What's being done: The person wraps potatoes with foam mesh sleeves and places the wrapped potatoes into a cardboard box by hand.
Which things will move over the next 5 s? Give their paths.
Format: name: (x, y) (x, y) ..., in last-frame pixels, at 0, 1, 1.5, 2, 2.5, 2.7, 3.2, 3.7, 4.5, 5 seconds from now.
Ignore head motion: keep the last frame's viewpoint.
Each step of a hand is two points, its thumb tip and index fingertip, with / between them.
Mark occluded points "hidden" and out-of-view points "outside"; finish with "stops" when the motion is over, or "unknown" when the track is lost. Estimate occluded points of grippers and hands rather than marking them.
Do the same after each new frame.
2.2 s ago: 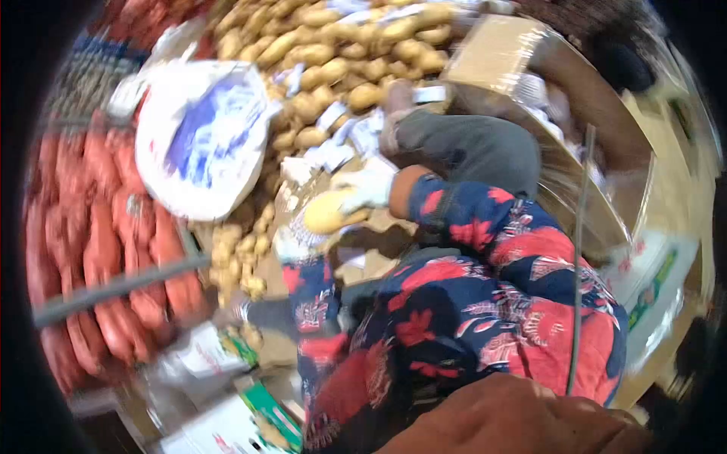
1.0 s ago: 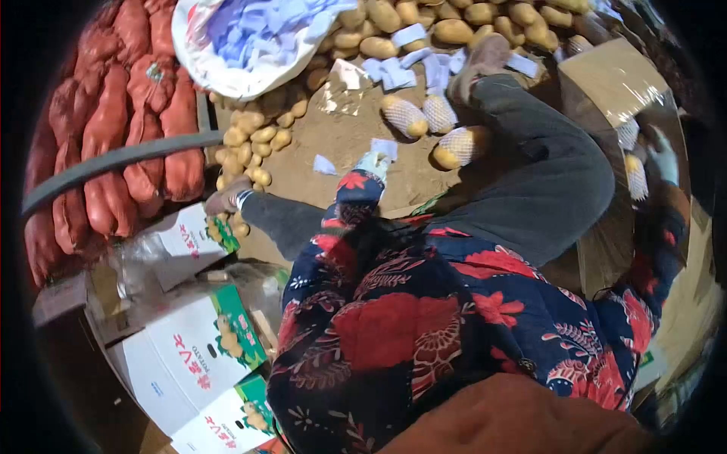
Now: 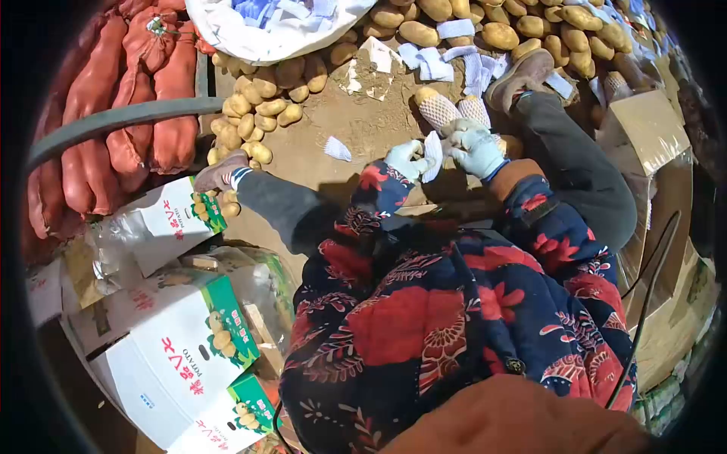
white foam mesh sleeve: (432, 155) (425, 182) (444, 157) (442, 147) (455, 153) (462, 150) (462, 167) (453, 144) (442, 145) (431, 137)
oblong yellow potato: (343, 52) (343, 52) (343, 46) (330, 145) (268, 340) (255, 364) hidden hidden hidden (285, 110)
oval yellow potato: hidden hidden hidden hidden hidden hidden hidden hidden (290, 113) (307, 119)
left hand: (433, 157)/(426, 153) (412, 96)/(407, 89) (361, 54)/(353, 60) (315, 151)/(320, 142) (255, 318)/(252, 319) (250, 351)/(248, 351) (255, 355)/(253, 353) (263, 310)/(259, 308) (272, 109)/(262, 119) (289, 106)/(290, 107)
right hand: (450, 151)/(446, 140) (429, 173)/(421, 177) (448, 157)/(444, 150) (447, 145)/(447, 143) (458, 141)/(460, 136) (463, 137)/(466, 133) (456, 159)/(459, 155) (452, 146)/(450, 131) (443, 152)/(443, 138) (437, 142)/(439, 131)

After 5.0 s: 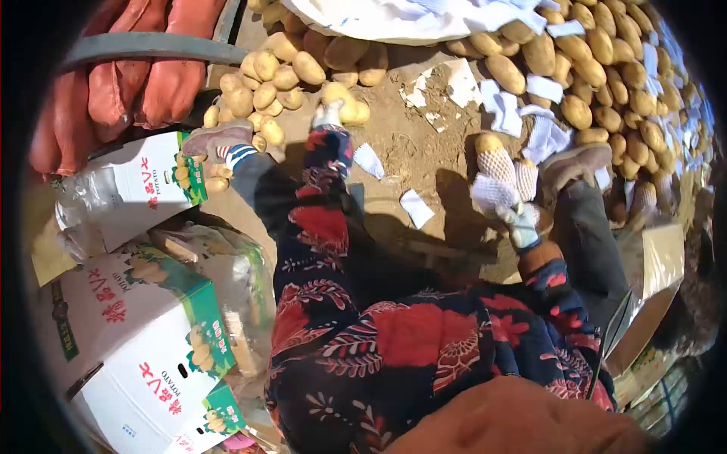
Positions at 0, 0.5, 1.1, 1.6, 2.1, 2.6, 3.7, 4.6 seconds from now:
white foam mesh sleeve: (492, 194) (475, 227) (486, 217) (489, 229) stops
white foam mesh sleeve: (368, 161) (368, 161) (355, 154) (459, 201) (479, 211) (469, 205) (456, 224) hidden
white foam mesh sleeve: (417, 208) (417, 208) (417, 208) (417, 208) hidden hidden hidden (451, 205)
oblong yellow potato: (337, 99) (500, 223) (490, 217) (491, 233) stops
oval yellow potato: (358, 112) (358, 112) (358, 112) (358, 112) (358, 112) (358, 112) (472, 209) hidden
left hand: (343, 96)/(337, 94) (496, 219)/(504, 205) (378, 165)/(373, 157) (456, 198)/(454, 185) (468, 198)/(478, 189) (463, 181)/(473, 176) (491, 217)/(492, 200) (457, 204)/(455, 199)
right hand: (499, 204)/(499, 188) (533, 223)/(502, 200) (493, 208)/(497, 192) (488, 200)/(495, 178) (490, 215)/(482, 205) (491, 213)/(476, 205) (514, 228)/(481, 205) (480, 213)/(486, 200)

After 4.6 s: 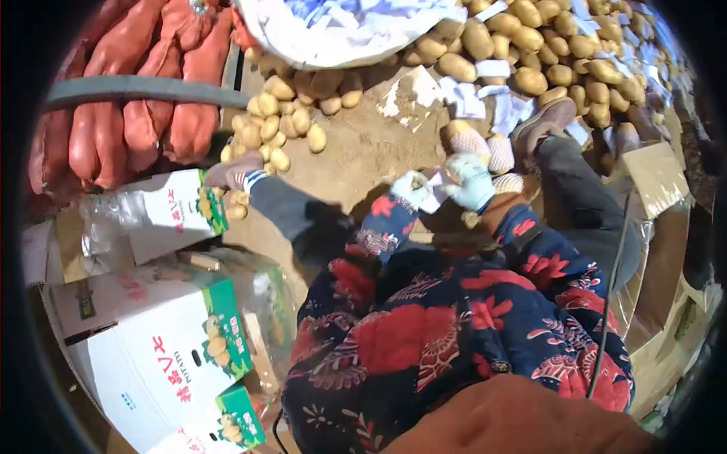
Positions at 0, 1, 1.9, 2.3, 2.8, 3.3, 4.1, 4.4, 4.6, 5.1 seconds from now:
white foam mesh sleeve: (433, 191) (453, 176) (473, 177) (450, 175) (424, 187) (446, 192) (440, 185) (438, 161) (439, 164) (440, 170)
oval yellow potato: (316, 137) (316, 137) (316, 137) (316, 137) (316, 137) (314, 136) (452, 172) (464, 164) (461, 155) (462, 162)
left hand: (430, 181)/(428, 178) (446, 176)/(450, 163) (445, 166)/(449, 158) (439, 160)/(440, 155) (417, 151)/(421, 149) (327, 138)/(313, 138) (416, 156)/(430, 153) (441, 144)/(438, 140) (438, 120)/(436, 126) (425, 146)/(446, 146)
right hand: (445, 179)/(449, 168) (465, 175)/(467, 167) (439, 169)/(442, 167) (448, 156)/(446, 159) (441, 172)/(429, 175) (446, 168)/(434, 171) (469, 158)/(448, 155) (464, 169)/(471, 139) (463, 153)/(467, 133) (472, 153)/(463, 127)

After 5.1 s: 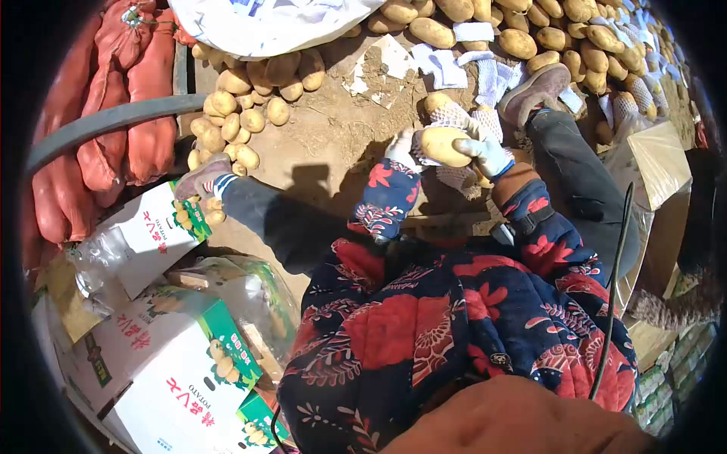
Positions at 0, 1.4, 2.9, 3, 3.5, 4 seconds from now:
white foam mesh sleeve: (454, 177) (448, 171) (676, 281) (650, 236) hidden hidden
white foam mesh sleeve: hidden (415, 164) (545, 182) (556, 184) (660, 252) (637, 235)
white foam mesh sleeve: (421, 148) (390, 152) (557, 150) (567, 153) (672, 236) hidden
oblong yellow potato: (458, 179) (448, 171) (678, 275) (652, 235) hidden hidden
oval yellow potato: hidden (418, 162) (543, 186) (554, 187) (660, 252) (634, 238)
oval yellow potato: (446, 145) (391, 154) (575, 164) (584, 166) (684, 256) hidden
left hand: (403, 126)/(426, 123) (404, 160)/(388, 141) (571, 178)/(555, 139) (579, 178)/(563, 139) (670, 259)/(669, 211) (527, 162)/(512, 151)
right hand: (459, 143)/(446, 107) (451, 180)/(450, 161) (675, 278)/(681, 246) (642, 235)/(654, 217) (669, 267)/(681, 230) (661, 209)/(649, 210)

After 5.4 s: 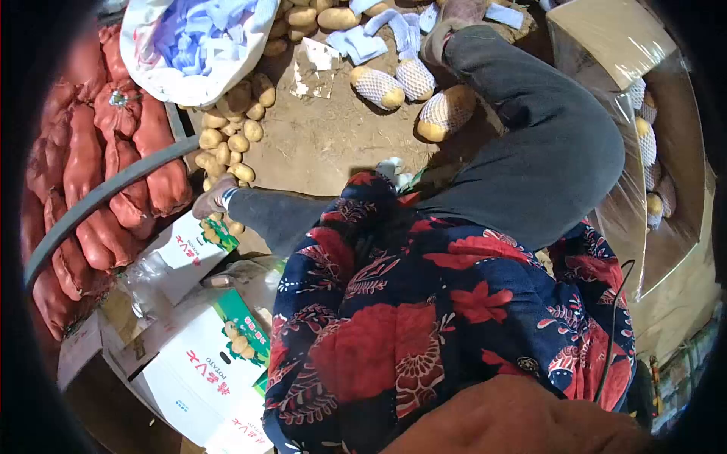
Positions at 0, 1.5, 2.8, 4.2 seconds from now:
left hand: (413, 174)/(401, 160) (400, 146)/(394, 140) (419, 25)/(425, 7) (345, 129)/(351, 112)
right hand: (416, 44)/(425, 2) (513, 206)/(523, 181) (416, 65)/(408, 42) (366, 129)/(358, 123)

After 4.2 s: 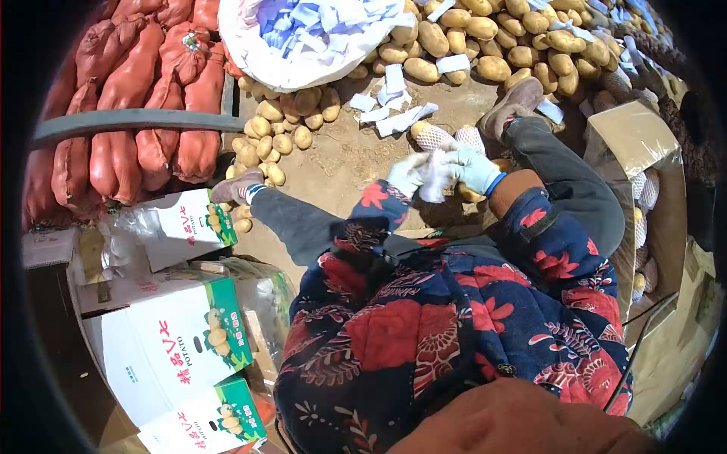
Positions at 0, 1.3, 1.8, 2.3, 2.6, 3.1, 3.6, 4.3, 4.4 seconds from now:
large oblong potato: (421, 70) (421, 70) (421, 70) (421, 70) (417, 68) (417, 94) (443, 168) (457, 143) (472, 137)
white foam mesh sleeve: (435, 176) (433, 181) (427, 192) (435, 168) (444, 157) (470, 128) (415, 154) (457, 127) (479, 122)
torn white paper scrap: hidden (350, 84) (347, 132) (413, 220) stops
left hand: (426, 162)/(431, 151) (362, 95)/(360, 90) (331, 133)/(324, 134) (404, 134)/(397, 124) (432, 75)/(434, 64) (425, 91)/(406, 80) (468, 161)/(464, 163) (430, 115)/(415, 113) (427, 119)/(414, 117)
right hand: (442, 168)/(435, 162) (435, 181)/(433, 184) (430, 189)/(426, 188) (439, 167)/(433, 163) (448, 155)/(443, 154) (465, 135)/(466, 121) (461, 147)/(437, 145) (478, 133)/(472, 110) (502, 130)/(492, 110)

